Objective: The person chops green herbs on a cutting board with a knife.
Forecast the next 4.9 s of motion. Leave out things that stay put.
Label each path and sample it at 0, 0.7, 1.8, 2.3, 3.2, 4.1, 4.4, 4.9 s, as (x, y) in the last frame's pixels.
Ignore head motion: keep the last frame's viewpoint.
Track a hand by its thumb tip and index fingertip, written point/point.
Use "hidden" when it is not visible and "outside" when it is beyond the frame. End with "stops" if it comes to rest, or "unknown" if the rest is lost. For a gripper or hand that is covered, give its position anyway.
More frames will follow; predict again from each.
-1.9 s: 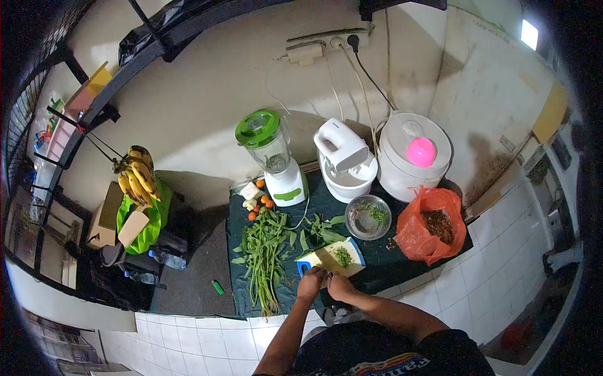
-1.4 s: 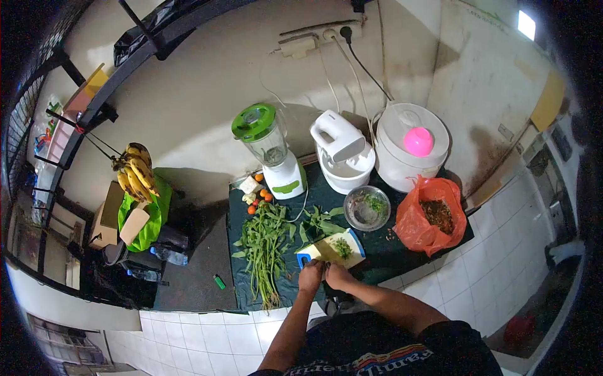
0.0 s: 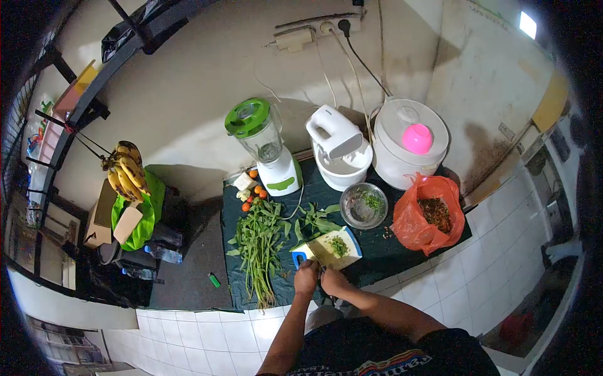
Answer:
kitchen knife: (318, 258) (318, 263) (319, 264) (320, 264) (320, 264) (331, 269) (333, 265) (339, 267)
left hand: (317, 269)/(315, 268) (316, 267)/(315, 268) (316, 267)/(314, 266) (315, 266)/(314, 267) (314, 268)/(312, 269) (301, 253)/(305, 250) (297, 245)/(301, 243) (300, 240)/(297, 240)
right hand: (321, 274)/(329, 273) (323, 282)/(332, 279) (327, 283)/(333, 283) (327, 282)/(334, 281) (329, 287)/(334, 284) (344, 284)/(352, 280) (347, 283)/(356, 278) (351, 285)/(360, 282)

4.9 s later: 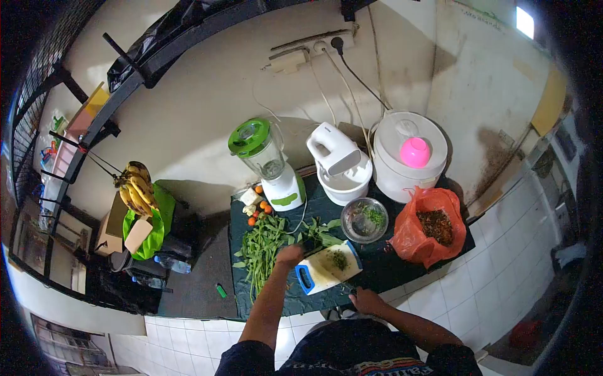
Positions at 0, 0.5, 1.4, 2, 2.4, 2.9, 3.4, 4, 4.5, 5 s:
left hand: (302, 254)/(300, 253) (295, 257)/(293, 253) (314, 272)/(315, 269) (313, 273)/(313, 271) (313, 274)/(313, 271) (311, 274)/(311, 272) (310, 274)/(308, 271) (312, 275)/(311, 272) (310, 275)/(308, 273) (321, 273)/(321, 271)

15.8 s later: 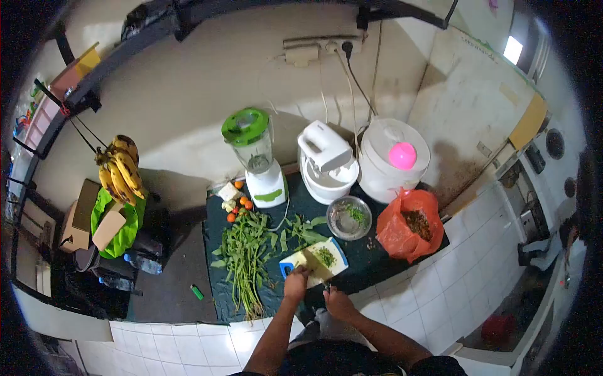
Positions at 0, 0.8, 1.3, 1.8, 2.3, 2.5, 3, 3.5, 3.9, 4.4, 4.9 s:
right hand: (325, 293)/(332, 292) (327, 289)/(335, 290) (322, 284)/(330, 283) (319, 280)/(327, 278) (320, 282)/(326, 281) (318, 290)/(325, 285) (318, 285)/(325, 286) (314, 283)/(321, 282) stops

